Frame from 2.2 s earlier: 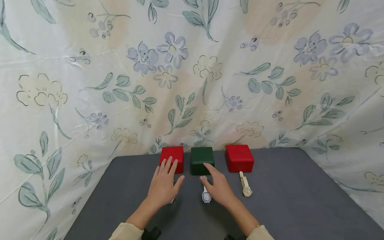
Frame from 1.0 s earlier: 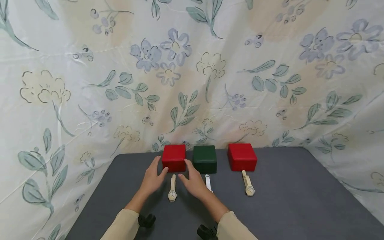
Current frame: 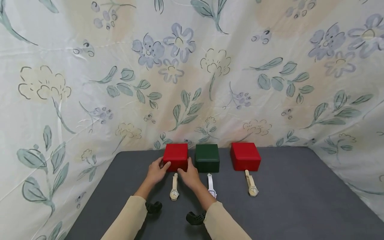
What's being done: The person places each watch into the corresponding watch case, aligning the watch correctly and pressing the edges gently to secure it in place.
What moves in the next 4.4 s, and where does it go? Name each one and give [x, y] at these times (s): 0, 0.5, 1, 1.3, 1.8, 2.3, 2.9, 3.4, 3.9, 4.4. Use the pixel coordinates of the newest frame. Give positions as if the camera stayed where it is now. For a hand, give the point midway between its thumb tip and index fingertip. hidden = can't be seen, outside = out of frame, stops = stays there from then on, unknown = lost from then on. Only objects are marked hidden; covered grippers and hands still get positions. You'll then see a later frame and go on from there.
white watch cushion: hidden [176, 161] [176, 161] [176, 161] [176, 160] [177, 158] [171, 157] [165, 171] [163, 180] [163, 185]
left hand: [168, 161] [169, 156] [168, 148] [169, 155] [177, 159] [178, 159] [171, 156] [165, 168] [164, 178] [164, 182]
right hand: [185, 163] [183, 165] [184, 166] [184, 165] [181, 164] [182, 165] [182, 165] [184, 170] [174, 189] [174, 188]

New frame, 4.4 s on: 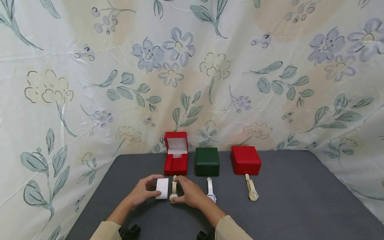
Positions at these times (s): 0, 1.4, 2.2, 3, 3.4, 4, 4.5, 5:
cream round-faced watch: [174, 195] [179, 188] [175, 175] [182, 175] [181, 176] [178, 173] [174, 161] [175, 159]
white watch cushion: [162, 188] [174, 189] [171, 178] [179, 178] [181, 179] [178, 174] [174, 162] [175, 161]
left hand: [163, 185] [177, 185] [171, 174] [177, 176] [179, 177] [178, 175] [174, 162] [175, 161]
right hand: [173, 192] [178, 179] [180, 185] [181, 177] [181, 178] [179, 173] [180, 171] [181, 174]

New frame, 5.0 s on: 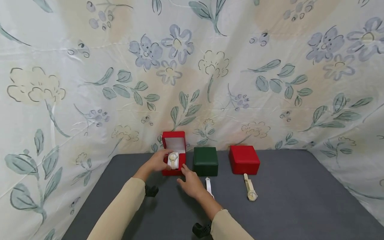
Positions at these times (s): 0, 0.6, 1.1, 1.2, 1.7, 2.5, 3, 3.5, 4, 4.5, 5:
left hand: [173, 160] [174, 160] [169, 155] [165, 150] [165, 134] [166, 156] [168, 156] [176, 150] [199, 155] [199, 159] [199, 155]
right hand: [180, 174] [180, 174] [180, 174] [180, 174] [181, 175] [183, 166] [181, 167] [193, 155] [212, 155] [215, 158] [217, 161]

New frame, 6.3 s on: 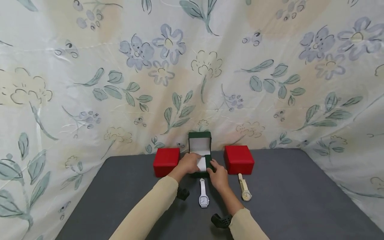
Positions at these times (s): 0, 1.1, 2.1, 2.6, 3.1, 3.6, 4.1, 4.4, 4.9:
white square-faced watch: [203, 197] [203, 197] [203, 197] [203, 197] [203, 197] [203, 194] [207, 187] [207, 185] [207, 181]
white watch cushion: [202, 164] [201, 159] [192, 170] [190, 171] [190, 170] [192, 174] [193, 182] [196, 189] [197, 188]
left hand: [202, 164] [202, 159] [193, 169] [192, 170] [192, 170] [194, 173] [194, 180] [198, 188] [200, 186]
right hand: [211, 165] [211, 165] [211, 164] [210, 173] [202, 192] [202, 193] [205, 188] stops

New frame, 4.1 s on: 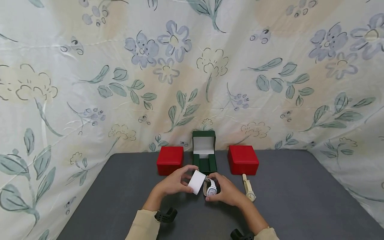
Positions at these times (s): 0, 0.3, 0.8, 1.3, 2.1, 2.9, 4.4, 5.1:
white square-faced watch: [211, 190] [212, 188] [212, 186] [215, 175] [210, 177] [202, 166] [206, 167] [206, 160]
white watch cushion: [197, 182] [200, 190] [200, 188] [202, 179] [202, 179] [196, 168] [205, 168] [205, 162]
left hand: [198, 180] [202, 188] [203, 186] [202, 178] [204, 178] [199, 167] [206, 168] [205, 161]
right hand: [208, 188] [207, 189] [208, 186] [210, 177] [206, 179] [207, 176] [211, 167] [211, 161]

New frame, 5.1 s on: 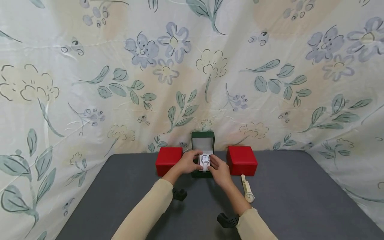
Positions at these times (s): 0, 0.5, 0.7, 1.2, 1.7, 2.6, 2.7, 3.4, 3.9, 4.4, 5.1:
green watch case: [203, 155] [203, 155] [203, 155] [203, 155] [203, 155] [203, 164] stops
left hand: [204, 161] [204, 163] [204, 163] [196, 144] [196, 134] [201, 163] [200, 164] [215, 154] [236, 159] [236, 160] [234, 156]
right hand: [210, 161] [209, 162] [209, 162] [211, 162] [214, 164] [216, 161] [216, 161] [232, 150] [258, 155] [255, 159] [251, 164]

